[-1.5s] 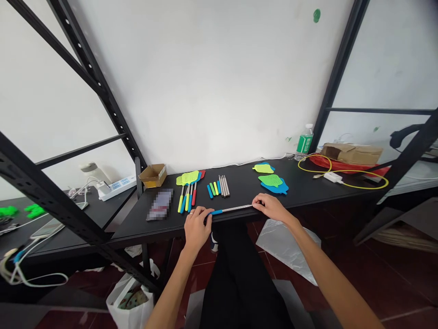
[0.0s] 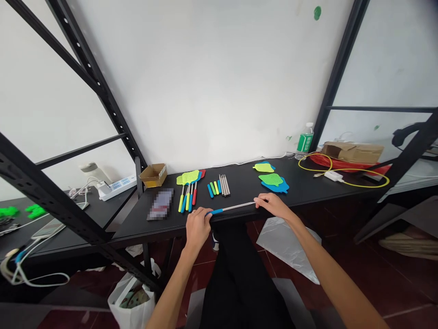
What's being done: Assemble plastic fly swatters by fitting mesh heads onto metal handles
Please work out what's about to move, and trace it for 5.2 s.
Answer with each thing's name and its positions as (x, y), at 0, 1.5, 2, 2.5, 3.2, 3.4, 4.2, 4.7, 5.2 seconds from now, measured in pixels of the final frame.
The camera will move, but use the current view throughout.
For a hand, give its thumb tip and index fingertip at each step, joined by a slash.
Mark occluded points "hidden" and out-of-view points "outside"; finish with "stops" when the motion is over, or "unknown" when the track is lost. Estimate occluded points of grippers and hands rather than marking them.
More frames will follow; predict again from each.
left hand: (210, 212)/(214, 211) (215, 213)/(213, 209) (201, 208)/(205, 204) (201, 208)/(205, 205) (198, 210)/(202, 207) (201, 212)/(205, 210) (209, 214)/(213, 218) (208, 213)/(212, 217) (210, 213)/(213, 221)
right hand: (255, 198)/(258, 209) (255, 198)/(253, 199) (256, 194)/(257, 204) (254, 199)/(253, 202) (254, 198)/(253, 202) (254, 199)/(254, 203) (254, 198)/(253, 203) (254, 201)/(254, 207) (253, 201)/(254, 208)

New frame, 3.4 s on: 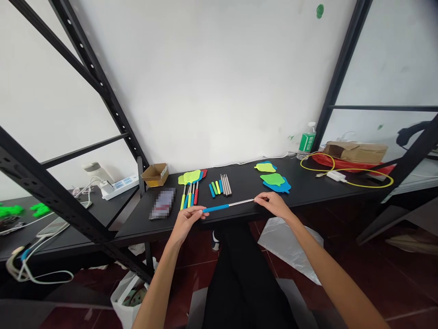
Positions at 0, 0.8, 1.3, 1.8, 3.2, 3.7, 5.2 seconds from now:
metal handle with blue grip: (229, 205) (233, 207) (232, 208) (233, 208) (231, 209) (224, 213) (223, 210)
blue mesh swatter head: (278, 186) (278, 186) (278, 186) (278, 186) (278, 186) (278, 186) (270, 190)
left hand: (203, 211)/(206, 209) (211, 214)/(215, 218) (210, 213)/(214, 217) (212, 213)/(215, 220) (215, 214)/(216, 211) (215, 214)/(217, 220) (215, 212)/(217, 219)
right hand: (255, 199)/(255, 203) (256, 197)/(255, 202) (255, 200)/(256, 207) (255, 201)/(255, 207) (253, 203)/(253, 206) (245, 205)/(244, 205) (279, 179)/(277, 181)

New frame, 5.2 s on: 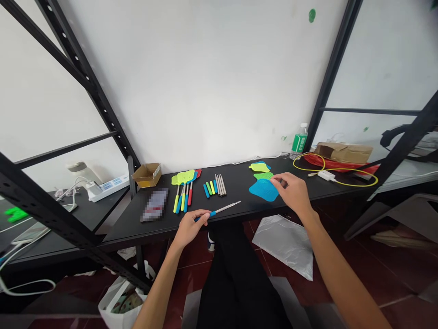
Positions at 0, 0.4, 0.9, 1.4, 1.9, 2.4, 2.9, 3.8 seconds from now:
right hand: (273, 179)/(271, 181) (266, 184)/(265, 181) (264, 183)/(262, 182) (266, 196)/(263, 182) (265, 191)/(265, 184) (263, 196)/(263, 188) (267, 191)/(266, 183) (257, 188)/(257, 182)

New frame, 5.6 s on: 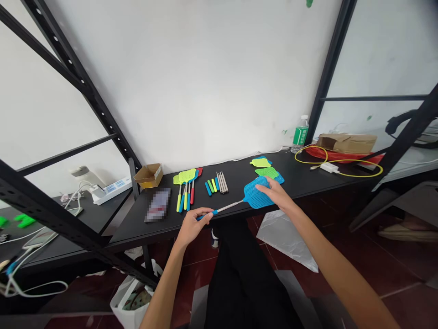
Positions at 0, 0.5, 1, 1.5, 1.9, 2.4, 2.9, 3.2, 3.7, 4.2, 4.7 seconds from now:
right hand: (256, 185)/(255, 181) (255, 186)/(256, 184) (255, 185)/(255, 184) (258, 181)/(256, 176) (268, 180)/(261, 175) (268, 180)/(262, 177) stops

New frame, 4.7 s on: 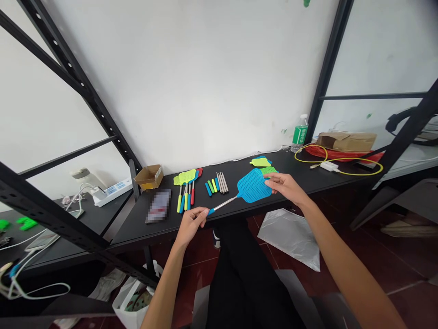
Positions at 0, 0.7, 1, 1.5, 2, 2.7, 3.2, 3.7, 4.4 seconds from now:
metal handle with blue grip: (216, 208) (216, 208) (215, 209) (215, 211) (214, 215) (214, 219) stops
blue mesh swatter head: (254, 186) (255, 187) (254, 188) (257, 191) (259, 199) (261, 212) (260, 213) (261, 215) (257, 213)
right hand: (265, 182)/(261, 179) (268, 180)/(261, 176) (267, 180)/(260, 174) (269, 183)/(260, 171) (273, 195)/(259, 178) (278, 210)/(256, 189) (277, 213)/(254, 193) (263, 219)/(239, 204) (257, 211)/(230, 203)

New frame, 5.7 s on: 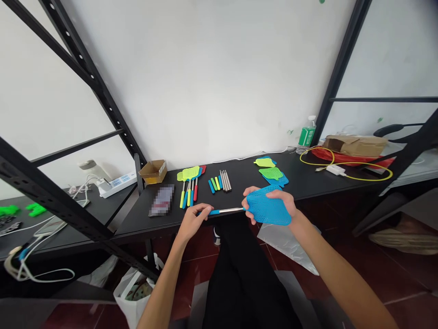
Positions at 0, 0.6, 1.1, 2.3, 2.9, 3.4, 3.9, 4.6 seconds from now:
metal handle with blue grip: (221, 211) (224, 207) (228, 207) (208, 195) (186, 194) stops
blue mesh swatter head: (267, 207) (265, 201) (265, 200) (249, 183) (191, 173) (185, 176) stops
left hand: (211, 207)/(214, 211) (213, 212)/(216, 211) (214, 213)/(215, 218) (191, 198)/(195, 207) (192, 199)/(189, 197) (204, 204)/(207, 200) (225, 193)/(215, 182) (225, 187)/(213, 176)
right hand: (268, 195)/(247, 194) (260, 187)/(252, 188) (257, 187)/(253, 188) (270, 174)/(258, 176) (262, 181)/(253, 182) (248, 192)/(244, 193) (228, 184)/(226, 180) (229, 178)/(229, 176)

